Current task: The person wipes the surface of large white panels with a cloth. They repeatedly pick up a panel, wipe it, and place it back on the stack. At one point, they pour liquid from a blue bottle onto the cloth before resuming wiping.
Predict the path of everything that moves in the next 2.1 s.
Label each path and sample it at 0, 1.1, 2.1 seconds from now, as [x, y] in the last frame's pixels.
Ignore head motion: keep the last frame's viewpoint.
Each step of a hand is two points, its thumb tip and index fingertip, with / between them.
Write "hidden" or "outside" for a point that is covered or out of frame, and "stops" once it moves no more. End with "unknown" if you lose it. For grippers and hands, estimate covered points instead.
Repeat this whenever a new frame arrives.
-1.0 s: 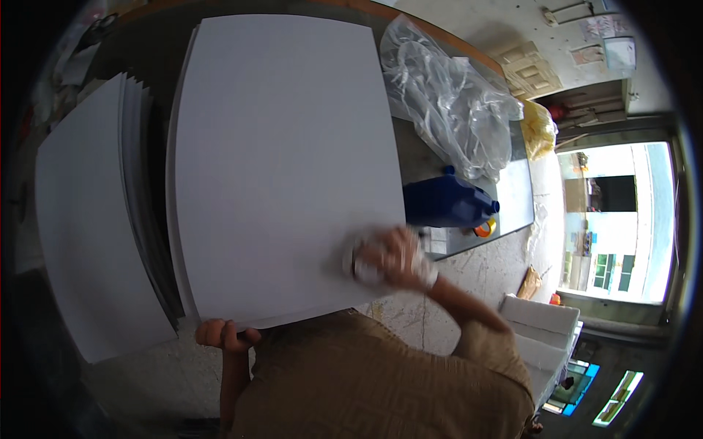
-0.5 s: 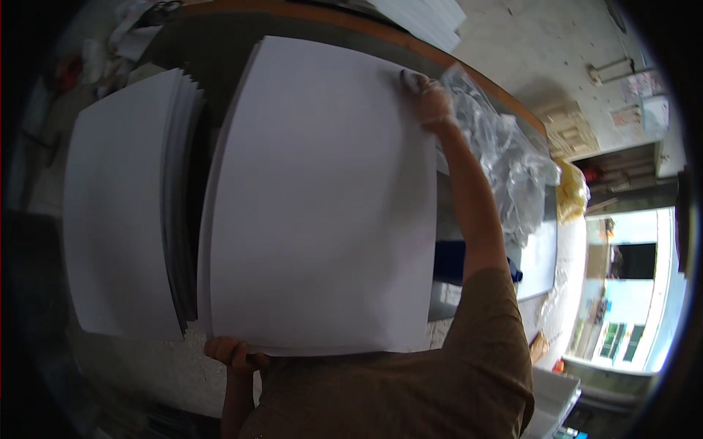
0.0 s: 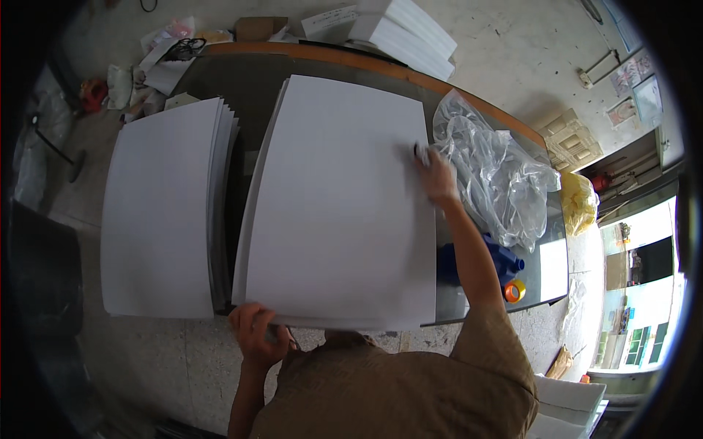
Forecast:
white wiping cloth with dark trim: [425, 157] [448, 304] [325, 253]
large white panel: [344, 200] [334, 200] [153, 213]
left hand: [277, 323]/[268, 314] [298, 290]/[300, 285] [137, 298]/[141, 294]
right hand: [418, 161]/[428, 150] [459, 289]/[456, 273] [313, 262]/[314, 230]

